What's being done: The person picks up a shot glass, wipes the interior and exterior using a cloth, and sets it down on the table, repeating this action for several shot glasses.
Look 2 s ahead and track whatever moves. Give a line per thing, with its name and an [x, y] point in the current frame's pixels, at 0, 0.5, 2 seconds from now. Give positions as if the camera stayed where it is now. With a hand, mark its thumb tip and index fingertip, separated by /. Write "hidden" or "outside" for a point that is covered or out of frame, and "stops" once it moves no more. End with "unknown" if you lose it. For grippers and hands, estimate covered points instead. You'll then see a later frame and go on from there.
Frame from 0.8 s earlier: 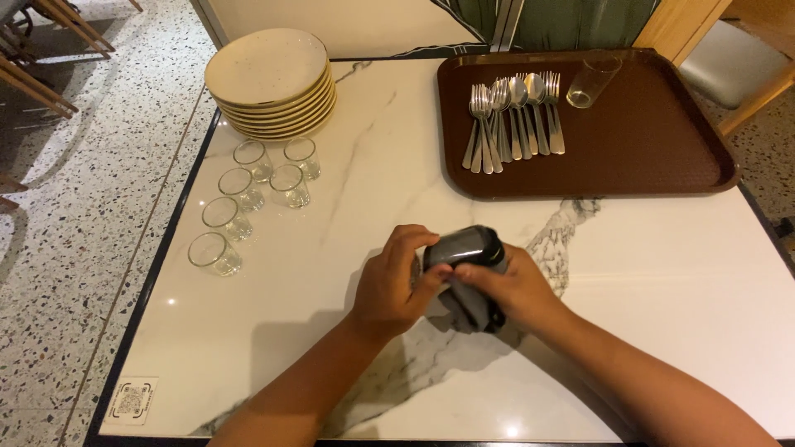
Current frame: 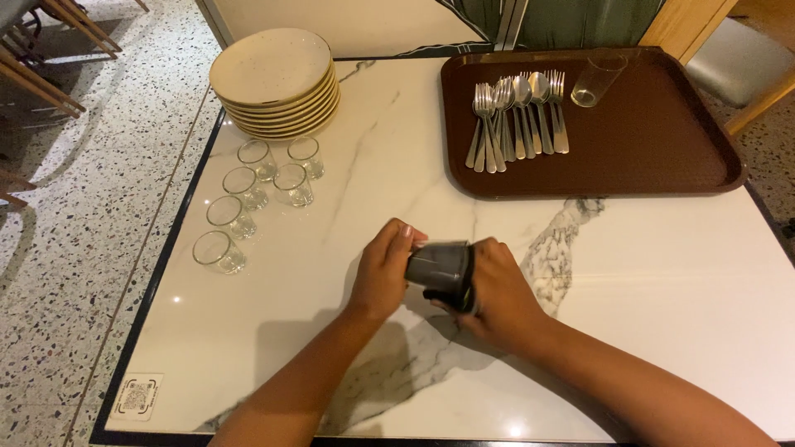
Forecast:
left hand: [405, 225]/[420, 240] [421, 249]/[424, 241] [413, 223]/[428, 248]
right hand: [426, 302]/[442, 277] [442, 290]/[446, 273] [436, 294]/[451, 296]

